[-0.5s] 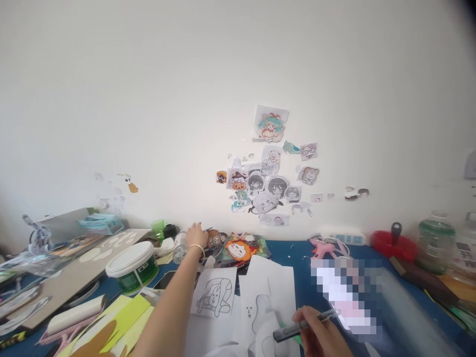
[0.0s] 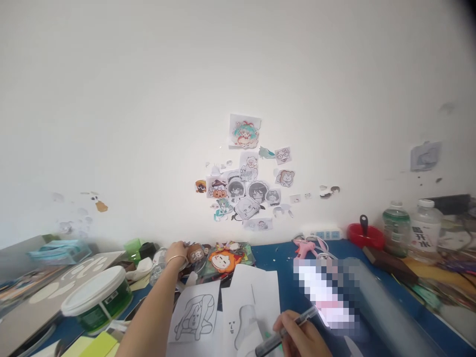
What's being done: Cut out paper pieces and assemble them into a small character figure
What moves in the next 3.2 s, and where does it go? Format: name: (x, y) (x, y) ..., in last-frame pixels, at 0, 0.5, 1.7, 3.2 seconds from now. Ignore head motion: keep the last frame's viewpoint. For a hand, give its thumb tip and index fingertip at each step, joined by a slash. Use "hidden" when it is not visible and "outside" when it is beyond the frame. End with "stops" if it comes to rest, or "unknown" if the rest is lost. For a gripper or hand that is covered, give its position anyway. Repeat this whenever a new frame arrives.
gray and clear pen: (286, 331) (268, 330) (315, 297) outside
white paper sheet with cut-out holes: (249, 332) (247, 352) (265, 314) (262, 335)
left hand: (190, 244)/(187, 242) (189, 249)/(185, 245) (199, 337)/(203, 317) (222, 343)/(225, 329)
right hand: (278, 308)/(273, 330) outside/(256, 331) (303, 296)/(308, 277) outside

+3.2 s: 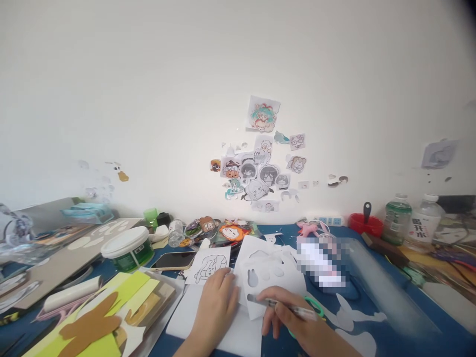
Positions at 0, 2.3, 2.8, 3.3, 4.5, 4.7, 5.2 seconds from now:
gray and clear pen: (281, 306) (287, 287) (287, 288) (287, 289) (286, 292) stops
light brown character cutout: (207, 226) (197, 219) (206, 224) (209, 232) stops
left hand: (233, 287)/(236, 279) (194, 214)/(192, 213) (202, 217)/(200, 217) (195, 229)/(190, 230) (192, 213)/(188, 210) (197, 217)/(196, 213) (194, 217)/(194, 211)
right hand: (273, 295)/(257, 303) (276, 275)/(271, 290) (274, 275)/(269, 291) (272, 279)/(269, 293) (270, 285)/(268, 297) (270, 287)/(267, 299) (269, 290)/(267, 299)

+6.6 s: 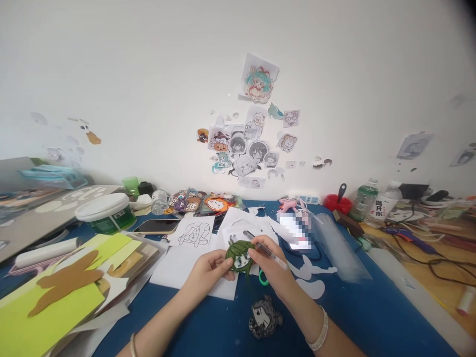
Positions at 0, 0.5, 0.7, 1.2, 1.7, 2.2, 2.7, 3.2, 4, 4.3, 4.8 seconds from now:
gray and clear pen: (265, 250) (262, 250) (259, 252) (278, 242) (291, 232) (285, 233) (264, 256) (279, 237) (270, 247) stops
green-haired character cutout: (240, 257) (239, 262) (235, 267) (250, 244) (266, 231) (264, 238) (262, 297) (266, 299) (245, 267) (242, 254) (240, 252)
gray-haired character cutout: (265, 317) (265, 317) (265, 317) (265, 317) (268, 306) (239, 262) (246, 286) stops
left hand: (235, 258)/(235, 263) (229, 254)/(232, 261) (229, 253)/(230, 266) (222, 255)/(224, 251) (260, 305)/(257, 309) (240, 258)/(235, 258) (237, 267)/(240, 268) (254, 312)/(265, 287) (236, 281)/(249, 252) (232, 264)/(234, 240) (234, 265)/(235, 242)
right hand: (249, 248)/(251, 247) (250, 249)/(248, 251) (246, 252)/(245, 254) (263, 235)/(262, 237) (278, 225)/(277, 225) (273, 230)/(272, 230) (264, 267)/(255, 268) (272, 233)/(261, 231) (257, 250)/(253, 248) (257, 248)/(254, 243) (257, 246)/(255, 242)

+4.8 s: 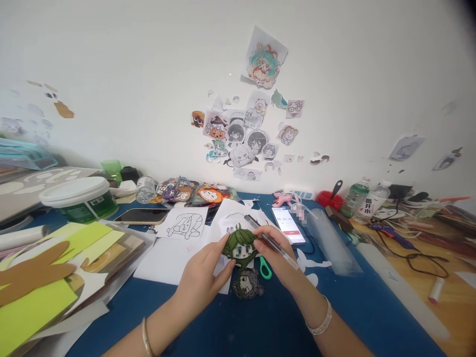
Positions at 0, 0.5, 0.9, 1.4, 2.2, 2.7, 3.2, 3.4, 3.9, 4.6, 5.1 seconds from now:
gray and clear pen: (271, 241) (272, 242) (271, 242) (271, 242) (272, 242) (272, 242) (272, 242) (272, 242) (261, 252) (256, 262) (263, 252)
green-haired character cutout: (241, 248) (240, 248) (240, 248) (240, 248) (241, 249) (241, 249) (241, 249) (241, 249) (235, 260) (233, 265) (237, 251)
left hand: (230, 259)/(233, 236) (230, 260)/(233, 235) (230, 260)/(233, 235) (230, 260)/(234, 235) (231, 261)/(235, 235) (232, 262)/(235, 236) (231, 262)/(234, 237) (232, 264)/(234, 237) (244, 272)/(244, 256) (232, 282)/(238, 262) (234, 263)/(227, 272)
right hand: (256, 241)/(253, 236) (256, 241)/(253, 237) (257, 241)/(252, 237) (257, 240)/(252, 238) (257, 240)/(253, 237) (257, 239)/(253, 238) (257, 239)/(253, 238) (258, 240)/(253, 238) (250, 255)/(240, 239) (236, 290)/(233, 250) (251, 249)/(242, 240)

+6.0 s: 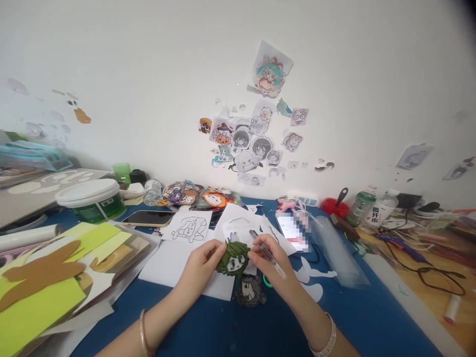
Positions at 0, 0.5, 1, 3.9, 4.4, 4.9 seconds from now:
gray and clear pen: (269, 255) (268, 253) (264, 255) hidden (275, 246) (285, 254)
green-haired character cutout: (234, 259) (234, 261) (232, 266) (231, 270) stops
dark brown-haired character cutout: hidden hidden hidden (199, 175) (229, 194) (248, 234)
left hand: (227, 245)/(226, 258) (228, 246)/(228, 245) (220, 244)/(220, 256) (204, 168)/(202, 168) (230, 180)/(229, 181) (228, 218)/(230, 216)

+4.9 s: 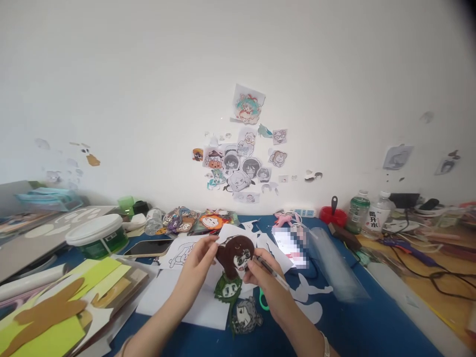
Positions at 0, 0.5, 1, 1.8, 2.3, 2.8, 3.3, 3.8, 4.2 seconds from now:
gray and clear pen: (272, 273) (264, 277) (261, 281) (258, 288) (258, 288) (253, 285) (257, 275) (252, 284) (254, 283)
dark brown-haired character cutout: (237, 256) (225, 268) (225, 270) (226, 270) (227, 271) (227, 271) (228, 272) (232, 274) (232, 278)
left hand: (217, 242)/(221, 239) (214, 263)/(221, 263) (214, 265)/(218, 274) (216, 264)/(214, 280) (218, 264)/(216, 279) (218, 264)/(213, 282) (221, 274)/(213, 292) (226, 283)/(220, 300) (227, 278)/(220, 297)
right hand: (249, 257)/(246, 254) (235, 273)/(233, 270) (232, 275)/(232, 273) (237, 273)/(236, 278) (237, 273)/(237, 279) (242, 277)/(240, 276) (239, 275)/(245, 259) (239, 280)/(235, 275) (244, 278)/(237, 272)

